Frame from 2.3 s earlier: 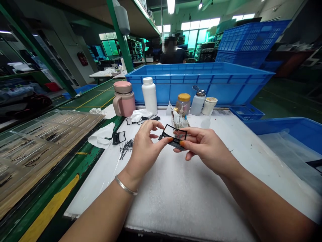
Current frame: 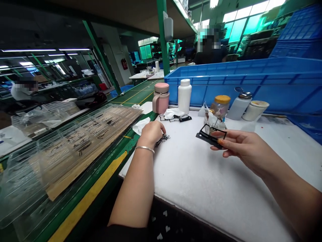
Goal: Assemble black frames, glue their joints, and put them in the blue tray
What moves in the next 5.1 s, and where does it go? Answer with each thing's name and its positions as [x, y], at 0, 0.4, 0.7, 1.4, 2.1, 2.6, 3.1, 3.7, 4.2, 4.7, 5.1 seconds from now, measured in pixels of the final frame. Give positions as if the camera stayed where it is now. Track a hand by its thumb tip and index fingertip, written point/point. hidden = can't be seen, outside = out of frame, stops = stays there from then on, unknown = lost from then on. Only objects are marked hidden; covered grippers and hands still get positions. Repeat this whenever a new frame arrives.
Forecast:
tiny black strip: hidden hidden hidden hidden [201, 133] [209, 139] [207, 139] [210, 137] hidden hidden hidden
left hand: [159, 136]/[165, 134] [164, 137]/[166, 136] [165, 133]/[166, 134] [163, 135]/[165, 135] [200, 133]/[202, 131] [204, 138]/[207, 140] [201, 138]/[203, 139] [203, 136]/[205, 138] [207, 138]/[209, 140] [209, 135]/[204, 128] [212, 135]/[206, 134]
right hand: [217, 140]/[212, 134] [217, 138]/[213, 133] [218, 138]/[212, 133] [222, 140]/[215, 133] [216, 139]/[211, 135] [215, 140]/[210, 141] [215, 140]/[211, 141] [216, 139]/[210, 138] [214, 142]/[215, 141] stops

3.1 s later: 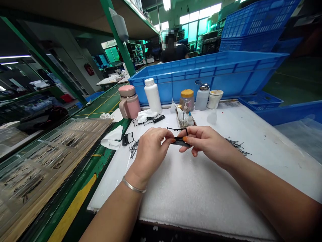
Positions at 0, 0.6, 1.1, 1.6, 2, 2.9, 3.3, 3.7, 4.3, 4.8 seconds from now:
left hand: [171, 139]/[173, 139] [171, 137]/[174, 138] [175, 138]/[177, 139] [175, 134]/[170, 128] [177, 134]/[173, 134] [176, 135]/[173, 135] [176, 134]/[172, 134] [177, 135]/[174, 136] [176, 133]/[171, 130] [182, 140]/[177, 131]

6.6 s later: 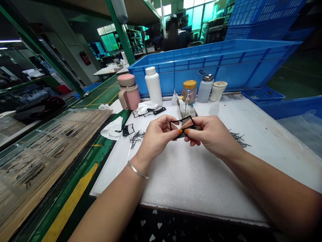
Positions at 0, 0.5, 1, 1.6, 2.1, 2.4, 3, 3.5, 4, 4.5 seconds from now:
black plastic frame: [183, 128] [183, 128] [191, 125] [174, 115] [183, 123] [184, 125] [178, 116] [179, 117] [181, 118] [184, 121]
small translucent glue bottle: [214, 109] [214, 109] [214, 109] [214, 109] [214, 109] [214, 109] [214, 109] [238, 83] [227, 94] [207, 113]
left hand: [184, 131]/[179, 123] [182, 129]/[177, 121] [184, 132]/[191, 122] [178, 122]/[176, 115] [182, 125]/[183, 128] [184, 127]/[185, 128] [177, 120]/[178, 122] [179, 122]/[181, 122] [180, 123]/[183, 124] [182, 126]/[185, 127]
right hand: [185, 133]/[181, 131] [187, 118]/[185, 129] [193, 115]/[194, 129] [185, 121]/[184, 130] [195, 121]/[199, 131] [197, 123]/[197, 132] [220, 108]/[225, 93] [233, 89]/[233, 85] unknown

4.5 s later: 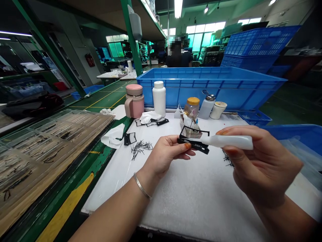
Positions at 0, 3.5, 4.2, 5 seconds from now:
black plastic frame: [194, 140] [192, 138] [187, 134] [176, 126]
small translucent glue bottle: [229, 142] hidden [227, 149] [232, 129]
left hand: [193, 144]/[194, 145] [192, 143]/[191, 145] [186, 139]/[187, 139] [178, 131]/[178, 130]

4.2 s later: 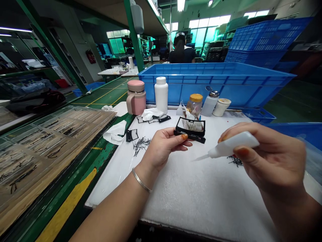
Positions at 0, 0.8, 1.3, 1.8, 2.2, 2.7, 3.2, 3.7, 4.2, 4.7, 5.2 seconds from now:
black plastic frame: [191, 130] [179, 122] [177, 120] [181, 122] [184, 125] [192, 131] [191, 130] [192, 131] [193, 130] [175, 118] [190, 130]
small translucent glue bottle: [233, 145] [236, 127] [236, 124] [235, 121] [234, 115] [234, 115] [234, 115] [234, 115] [234, 115] hidden hidden
thin applicator stick: hidden hidden hidden [197, 117] [229, 124] [212, 121] [221, 121] [217, 122] [238, 111] [206, 115] hidden
left hand: [190, 135]/[190, 136] [181, 127]/[181, 127] [178, 126]/[179, 125] [181, 128]/[183, 126] [183, 130]/[185, 131] [191, 135]/[192, 136] [191, 135]/[192, 136] [192, 136]/[193, 136] [190, 135]/[192, 132] [175, 124]/[175, 121] [189, 133]/[189, 122]
right hand: [232, 143]/[226, 142] [228, 128]/[232, 125] [194, 118]/[194, 112] [198, 117]/[195, 121] [263, 100]/[250, 109] [222, 115]/[213, 117] [246, 104]/[235, 113] [233, 108]/[224, 116] [276, 91]/[266, 101] [215, 105]/[209, 113] [209, 110]/[204, 123]

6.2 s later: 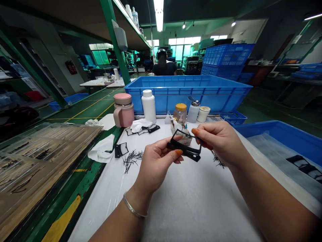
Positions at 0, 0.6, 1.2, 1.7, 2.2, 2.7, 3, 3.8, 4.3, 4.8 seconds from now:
black plastic frame: [185, 145] [175, 140] [179, 141] [182, 146] [184, 147] [184, 147] [180, 147] [181, 149] [165, 132] [168, 138]
left hand: [183, 150]/[183, 137] [162, 136]/[164, 127] [169, 139]/[169, 143] [177, 145]/[172, 154] [178, 147]/[173, 154] [178, 146]/[174, 154] [177, 145]/[172, 147] [176, 144]/[166, 161] [168, 137]/[169, 147] [165, 135]/[163, 143]
right hand: [192, 129]/[200, 145] [188, 137]/[186, 133] [192, 140]/[190, 134] [192, 139]/[189, 135] [193, 140]/[190, 136] [193, 140]/[190, 136] [191, 142]/[189, 139] [187, 139]/[182, 138] [182, 136]/[177, 135] [175, 147]/[182, 153]

